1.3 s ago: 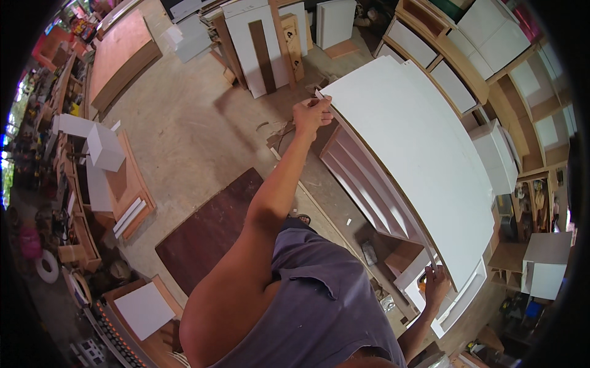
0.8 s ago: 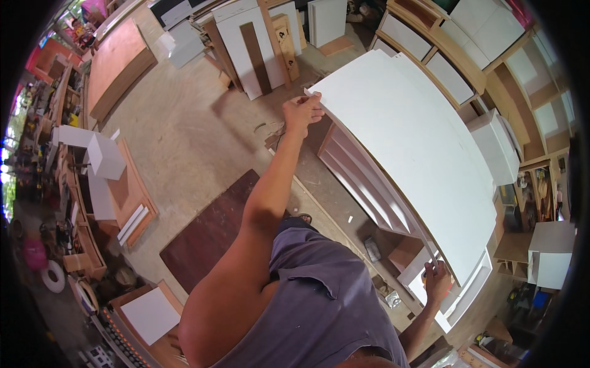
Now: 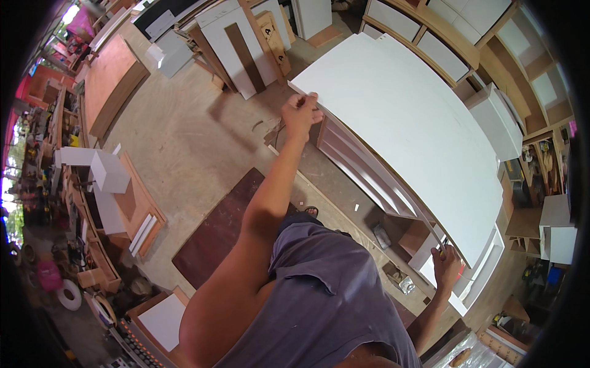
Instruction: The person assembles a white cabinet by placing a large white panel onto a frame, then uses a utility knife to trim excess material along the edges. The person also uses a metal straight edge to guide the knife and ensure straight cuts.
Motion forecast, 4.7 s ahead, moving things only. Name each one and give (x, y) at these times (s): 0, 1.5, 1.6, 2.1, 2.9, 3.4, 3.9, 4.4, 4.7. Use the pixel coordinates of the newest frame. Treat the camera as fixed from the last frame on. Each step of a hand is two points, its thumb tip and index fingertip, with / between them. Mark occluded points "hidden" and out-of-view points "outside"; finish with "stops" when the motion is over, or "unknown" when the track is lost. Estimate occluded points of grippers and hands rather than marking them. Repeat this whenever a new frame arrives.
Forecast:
white edge banding strip: (378, 171) (401, 185) (406, 187) (418, 200) (439, 226) (447, 235) (451, 238) (443, 227) (425, 211)
left hand: (315, 94)/(312, 100) (390, 161)/(384, 167) (396, 167)/(390, 173) (423, 200)/(416, 201) (442, 223)/(435, 224) (458, 244)/(451, 245) (465, 254)/(460, 257) (468, 260)/(462, 261) (443, 244)/(430, 231)
right hand: (434, 250)/(443, 253) (443, 257)/(448, 260) (448, 264)/(452, 267) (460, 272)/(463, 274) (463, 267)/(467, 266) (465, 269)/(466, 267) (465, 270)/(468, 263) (479, 240)/(481, 228) (465, 207)/(466, 192)

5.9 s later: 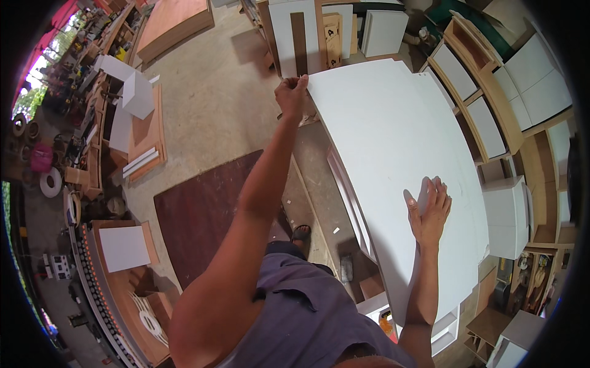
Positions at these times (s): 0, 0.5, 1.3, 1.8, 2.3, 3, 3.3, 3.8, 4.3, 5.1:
white edge banding strip: (354, 184) (379, 281) stops
white-faced plywood block: (415, 299) (415, 299) (415, 299) (415, 299) (415, 296) (440, 303) (402, 362) (351, 349) (384, 330) (288, 97)
left hand: (302, 78)/(299, 81) (278, 55)/(290, 56) (363, 259)/(363, 237) (358, 338)/(361, 331) (257, 309)/(255, 307) (347, 337)/(348, 330) outside/(411, 350) (355, 351)/(354, 338) (383, 330)/(370, 327) (302, 101)/(267, 88)
right hand: (409, 198)/(431, 181) (408, 204)/(430, 186) (419, 187)/(429, 178) (444, 217)/(437, 201) (416, 297)/(415, 302) (442, 307)/(441, 308) (411, 357)/(412, 355) outside/(378, 367) (414, 237)/(420, 218) (405, 236)/(416, 209)

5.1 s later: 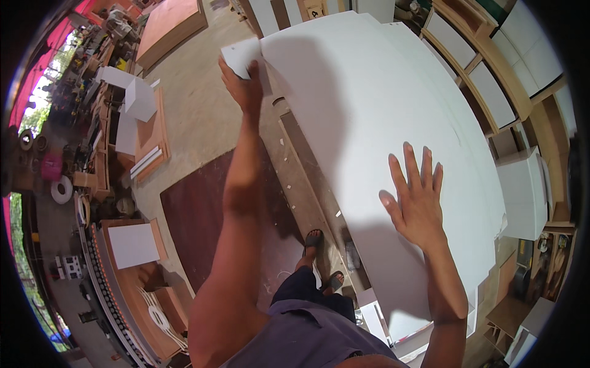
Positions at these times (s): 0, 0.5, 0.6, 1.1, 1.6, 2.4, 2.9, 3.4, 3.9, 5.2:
white-faced plywood block: (245, 63) (252, 68) (265, 96) (368, 320) (376, 325) (246, 58) (263, 88) (371, 311) (369, 326) (243, 53)
left hand: (257, 63)/(220, 56) (261, 68)/(230, 57) (276, 98)/(244, 81) (378, 324)/(354, 322) (382, 331)/(349, 319) (256, 53)/(224, 52) (274, 86)/(239, 79) (379, 316)/(344, 300) (381, 329)/(347, 328) (252, 52)/(225, 49)
right hand: (386, 195)/(396, 159) (387, 196)/(397, 160) (386, 194)/(397, 159) (384, 183)/(398, 146) unknown

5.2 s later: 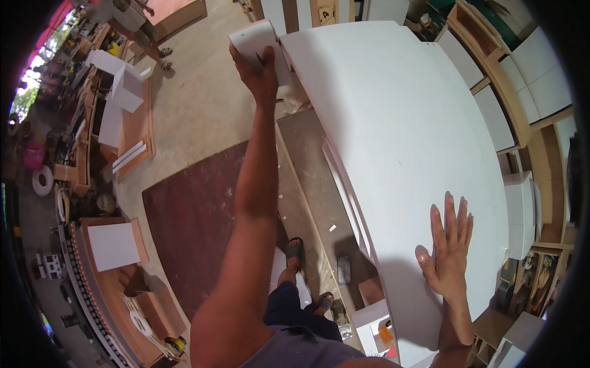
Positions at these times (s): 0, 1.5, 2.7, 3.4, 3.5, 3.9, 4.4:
white edge banding strip: (350, 179) (350, 179) (350, 179) (350, 179) (350, 179) (350, 179) outside
white-faced plywood block: (260, 50) (363, 349) (428, 302) stops
black-handled scissors: (400, 316) (400, 316) (397, 292) (417, 301) (405, 318) (282, 289) (346, 341)
left hand: (269, 49)/(235, 42) (364, 349)/(361, 328) (397, 305)/(399, 296) (408, 315)/(415, 305) (399, 340)/(402, 330) (276, 306)/(279, 296) (321, 364)/(357, 362)
right hand: (418, 250)/(433, 209) (485, 303)/(483, 279) outside (335, 360)/(333, 357) (333, 352)/(331, 348) (390, 366)/(404, 359) (402, 355)/(416, 355)

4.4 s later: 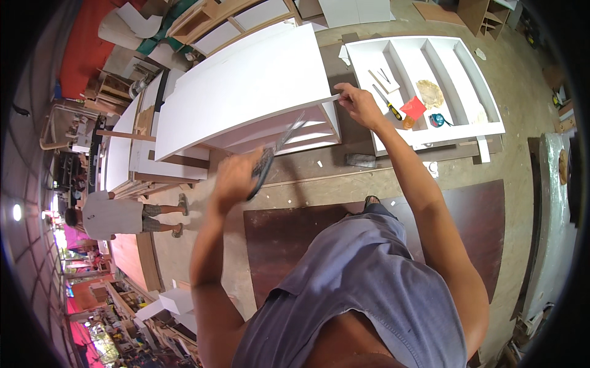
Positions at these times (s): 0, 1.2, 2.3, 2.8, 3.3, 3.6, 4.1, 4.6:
white edge banding strip: (244, 124) (223, 131) (226, 127) stops
black-handled scissors: (272, 155) (306, 91) (289, 227) (279, 128) (308, 92) stops
left hand: (259, 172)/(261, 146) (296, 94)/(296, 84) (285, 236)/(282, 232) (257, 148)/(262, 114) (291, 88)/(306, 73) (290, 87)/(304, 74) (290, 88)/(302, 75) (291, 88)/(296, 80)
right hand: (342, 102)/(338, 88) (327, 114)/(330, 93) (328, 125)/(328, 98) (330, 111)/(334, 94) (322, 116)/(325, 92) (322, 115)/(324, 94) (321, 116)/(324, 95) (321, 115)/(322, 98)

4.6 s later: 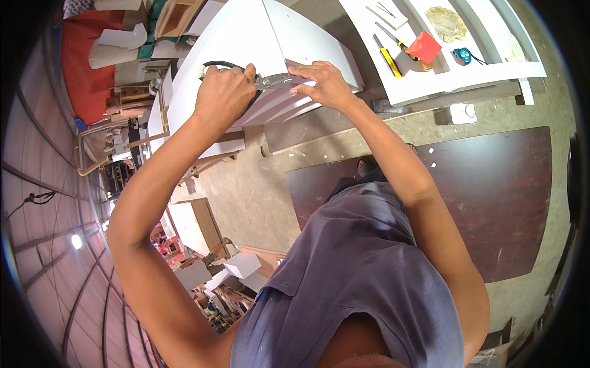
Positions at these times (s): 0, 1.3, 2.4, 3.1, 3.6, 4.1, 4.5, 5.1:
black-handled scissors: (257, 81) (309, 245) (212, 162) (201, 153) (204, 153) (202, 167) (189, 169) (272, 173)
left hand: (238, 85)/(241, 72) (313, 245)/(315, 246) (217, 168)/(207, 158) (206, 154)/(194, 148) (208, 155)/(198, 149) (204, 163)/(195, 159) (194, 167)/(185, 162) (273, 166)/(274, 169)
right hand: (292, 93)/(290, 72) (337, 195)/(336, 184) (186, 168)/(174, 153) (180, 170)/(176, 157) (182, 166)/(179, 157) (174, 169)/(171, 153) (179, 170)/(179, 160) (362, 241)/(366, 243)

